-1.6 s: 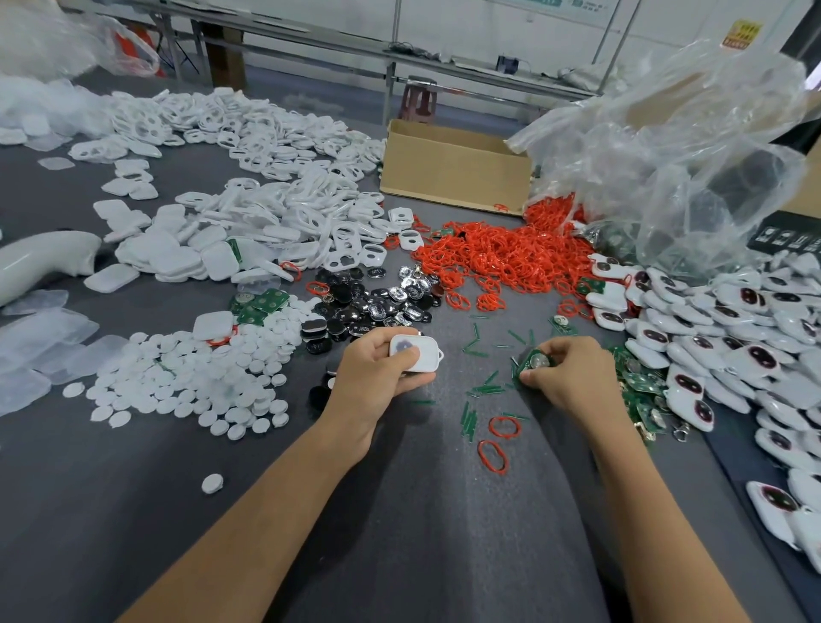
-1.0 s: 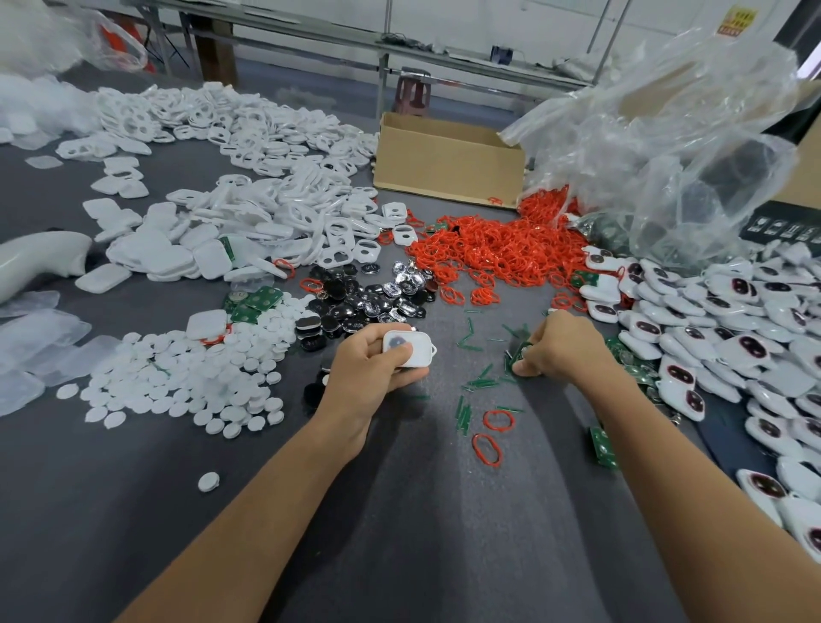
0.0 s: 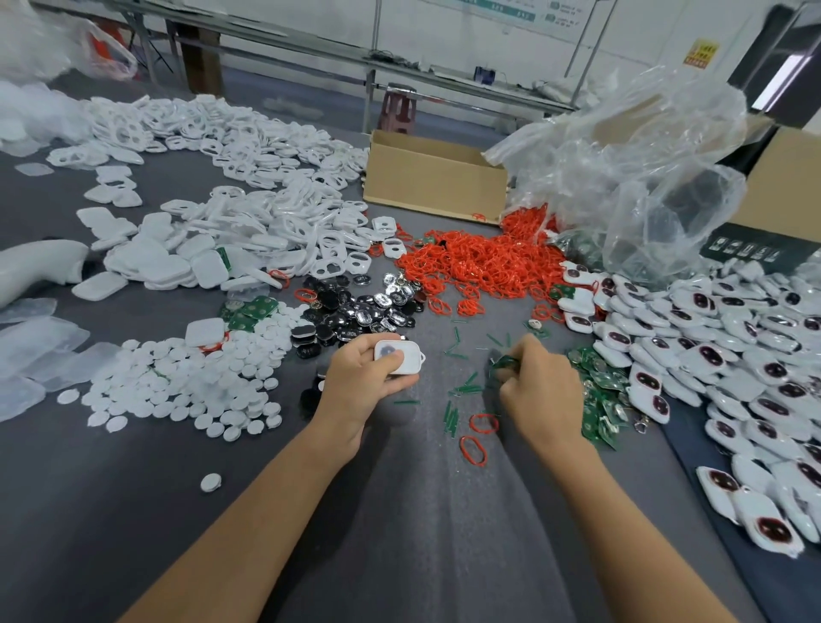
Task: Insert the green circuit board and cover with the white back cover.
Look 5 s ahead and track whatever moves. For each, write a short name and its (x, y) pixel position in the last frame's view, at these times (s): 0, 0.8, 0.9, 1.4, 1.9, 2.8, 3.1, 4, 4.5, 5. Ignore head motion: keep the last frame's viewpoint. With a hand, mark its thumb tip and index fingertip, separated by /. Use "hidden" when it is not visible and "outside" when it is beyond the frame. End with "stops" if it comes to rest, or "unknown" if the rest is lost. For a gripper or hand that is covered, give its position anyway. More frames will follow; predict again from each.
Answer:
green circuit board: (505, 364) (465, 307) (466, 308) (401, 355) (399, 352) (398, 357) (399, 356) hidden hidden (402, 358)
white back cover: (205, 331) (205, 331) (205, 331) (205, 331) (205, 331) (205, 331) (205, 331) (205, 331) (209, 317) (400, 306)
left hand: (398, 355)/(404, 345) (403, 360)/(407, 342) (407, 366)/(407, 344) (411, 383)/(410, 346) (396, 386)/(410, 345) stops
right hand: (508, 367)/(516, 358) (478, 306)/(438, 306) (477, 307)/(439, 310) (402, 359)/(404, 338) (399, 353)/(405, 328) (405, 361)/(404, 348) (406, 363)/(405, 349) (278, 301)/(257, 298) (209, 329)/(204, 304) (383, 313)/(398, 285)

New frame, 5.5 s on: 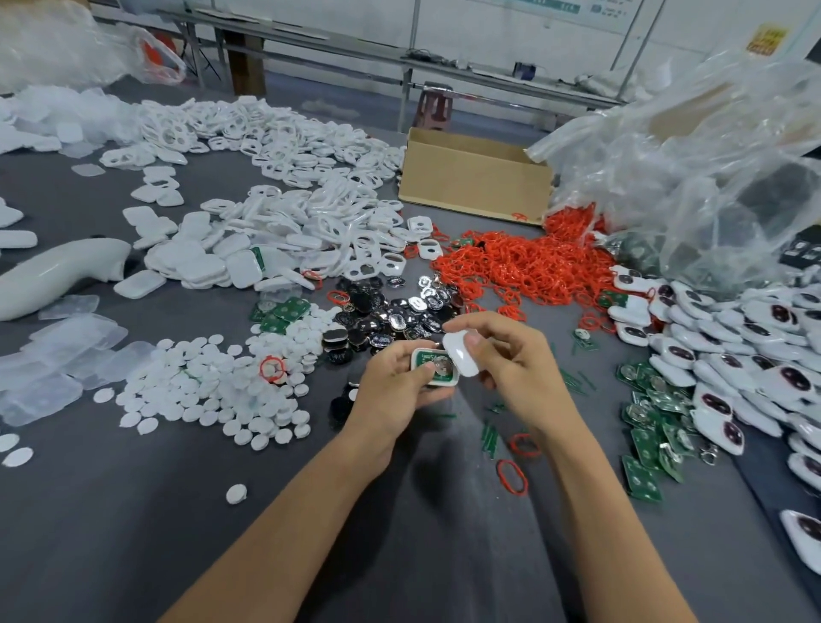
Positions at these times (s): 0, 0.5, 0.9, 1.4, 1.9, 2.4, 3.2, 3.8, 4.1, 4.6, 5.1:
white plastic casing with dark face: (435, 367) (438, 373) (439, 374) (438, 371) (436, 369) (439, 368) (430, 340) (450, 359) (443, 350) (441, 341) (451, 361)
white back cover: (462, 352) (450, 365) (444, 370) (440, 367) (436, 366) (439, 365) hidden hidden hidden (437, 340) hidden
left hand: (435, 367)/(441, 349) (458, 395)/(453, 351) (453, 386)/(453, 351) (432, 359)/(454, 350) (429, 361)/(446, 348) (427, 359)/(442, 346) (421, 350)/(433, 325) (430, 358)/(449, 337) (429, 352)/(442, 329) (440, 350)/(439, 320) (437, 347)/(442, 322)
right hand: (467, 334)/(448, 329) (454, 351)/(449, 344) (451, 359)/(445, 351) (449, 346)/(450, 347) (448, 346)/(454, 373) (441, 368)/(431, 352) (436, 356)/(443, 344) (446, 372)/(440, 346) (438, 369)/(439, 331) (437, 368)/(437, 324) (454, 356)/(440, 326)

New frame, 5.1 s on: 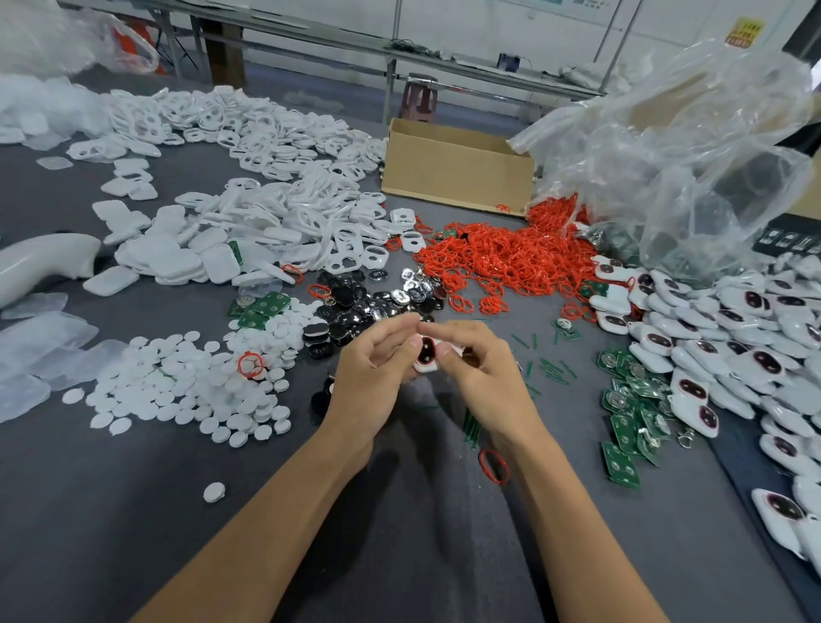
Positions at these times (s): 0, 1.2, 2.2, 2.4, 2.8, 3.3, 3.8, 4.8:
white plastic casing with dark face: (432, 353) (430, 347) (452, 335) (452, 346) (456, 336) (453, 338) (445, 345) (438, 354)
left hand: (418, 340)/(423, 314) (416, 354)/(424, 320) (408, 331)/(424, 326) (400, 326)/(417, 320) (396, 324)/(416, 317) (395, 323)/(412, 317) (394, 324)/(410, 319) (424, 351)/(434, 330)
right hand: (436, 347)/(421, 318) (436, 363)/(432, 340) (434, 348)/(449, 312) (433, 360)/(450, 330) (434, 343)/(458, 320) (428, 346)/(455, 315) (428, 346)/(448, 314) (437, 372)/(433, 341)

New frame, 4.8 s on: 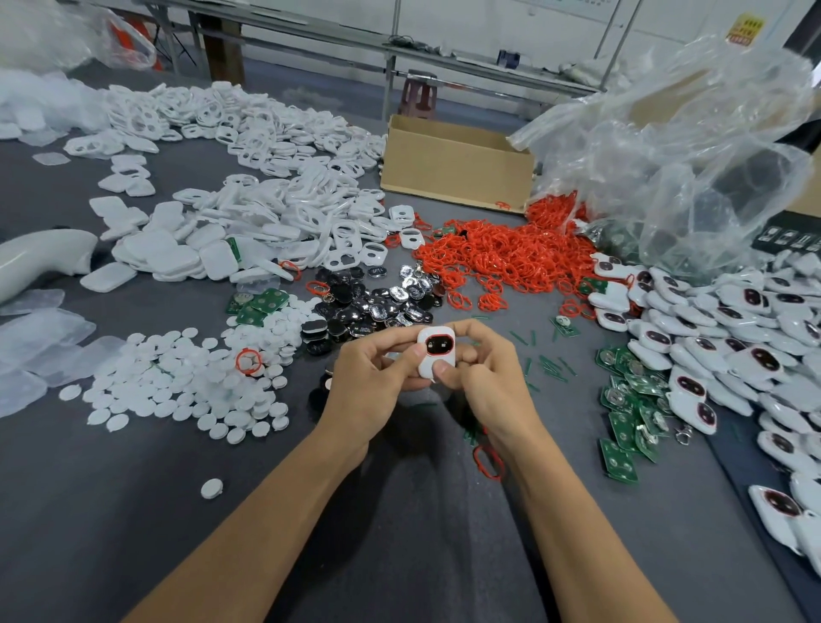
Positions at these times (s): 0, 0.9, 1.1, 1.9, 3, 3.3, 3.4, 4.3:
white plastic casing with dark face: (436, 351) (418, 336) (414, 362) (406, 338) (414, 337) (390, 336) (391, 337) (405, 356)
white back cover: hidden (418, 335) (413, 361) (406, 338) (413, 337) (389, 336) (389, 337) (403, 356)
thin green strip: (422, 405) (422, 405) (422, 405) (422, 405) (422, 405) (422, 405) (422, 399) (421, 344)
left hand: (422, 348)/(432, 327) (407, 339)/(413, 300) (432, 368)/(436, 324) (425, 344)/(420, 308) (435, 359)/(430, 310) (420, 345)/(403, 304) (421, 345)/(401, 303) (416, 373)/(407, 325)
right hand: (435, 369)/(431, 338) (438, 345)/(414, 326) (433, 347)/(427, 352) (429, 339)/(427, 345) (435, 332)/(433, 337) (425, 390)/(417, 384) (426, 405)/(421, 404) (436, 352)/(427, 349)

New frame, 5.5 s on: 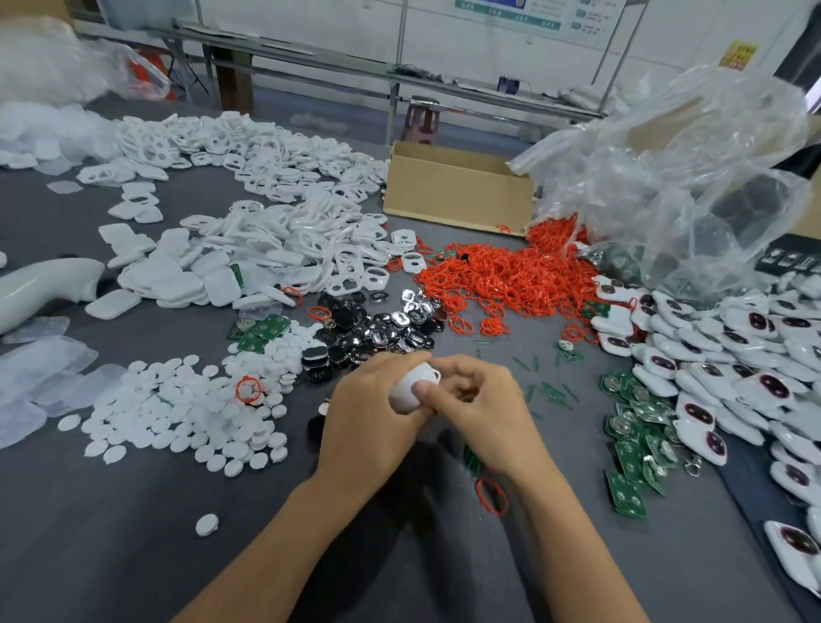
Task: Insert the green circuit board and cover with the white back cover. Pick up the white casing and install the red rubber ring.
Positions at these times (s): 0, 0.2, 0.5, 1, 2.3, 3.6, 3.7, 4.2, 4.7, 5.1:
white plastic casing with dark face: (413, 388) (442, 372) (464, 340) stops
white back cover: (413, 388) (440, 372) hidden hidden hidden hidden hidden hidden hidden hidden
white casing with openings: hidden hidden hidden hidden (407, 360) (399, 369) (395, 375) (410, 396) (401, 388) (397, 384)
red rubber ring: (491, 496) (491, 496) (491, 496) (491, 496) (491, 496) (491, 496) (491, 499) (465, 388) (449, 384) (436, 384)
left hand: (440, 396)/(430, 351) (451, 402)/(422, 334) (396, 367)/(384, 331) (362, 327)/(364, 306) (405, 367)/(395, 320) (400, 342)/(405, 366) (403, 348)/(406, 368) (438, 382)/(443, 373) (443, 381)/(446, 379) (431, 373)/(438, 374)
right hand: (418, 382)/(418, 369) (446, 370)/(447, 366) (485, 376)/(468, 338) (494, 397)/(454, 372) (457, 357)/(443, 343) (439, 421)/(475, 426) (468, 498)/(502, 471) (463, 384)/(447, 373) (448, 380)/(453, 376) (441, 378)/(444, 367)

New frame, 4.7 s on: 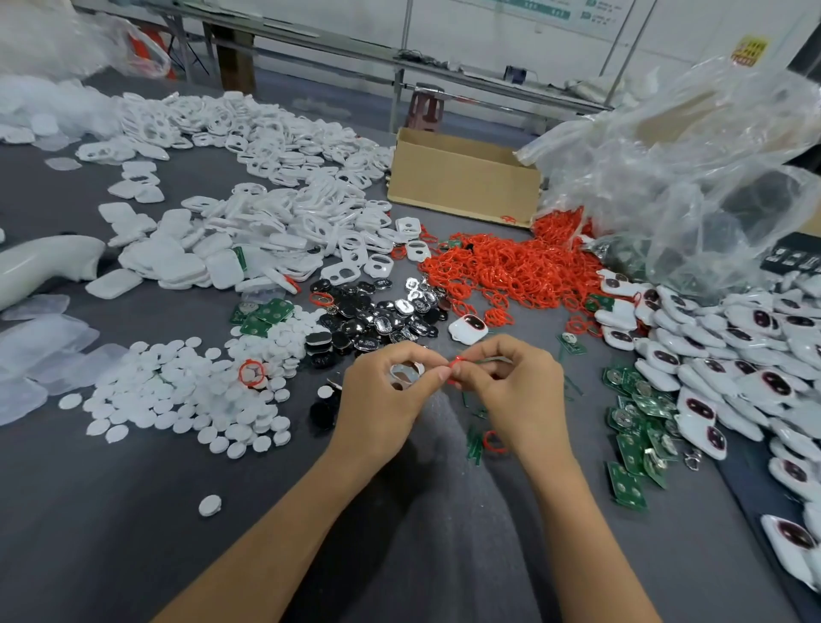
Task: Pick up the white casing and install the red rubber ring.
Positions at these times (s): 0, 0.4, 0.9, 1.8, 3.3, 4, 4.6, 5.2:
white casing with openings: (405, 375) (401, 371) (399, 371) (416, 371) (424, 382) (428, 374) stops
red rubber ring: (454, 372) (441, 372) (438, 362) (424, 364) (428, 360) (436, 355) stops
left hand: (448, 369)/(451, 367) (437, 361)/(444, 362) (431, 353)/(436, 363) (434, 387)/(437, 369) (423, 356)/(450, 363) (424, 346)/(450, 358) (423, 344)/(452, 358) (427, 352)/(448, 358)
right hand: (453, 368)/(458, 365) (446, 366)/(449, 355) (453, 359)/(448, 351) (430, 374)/(426, 346) (428, 378)/(428, 355) (435, 367)/(435, 339) (437, 365)/(433, 342) (436, 369)/(433, 347)

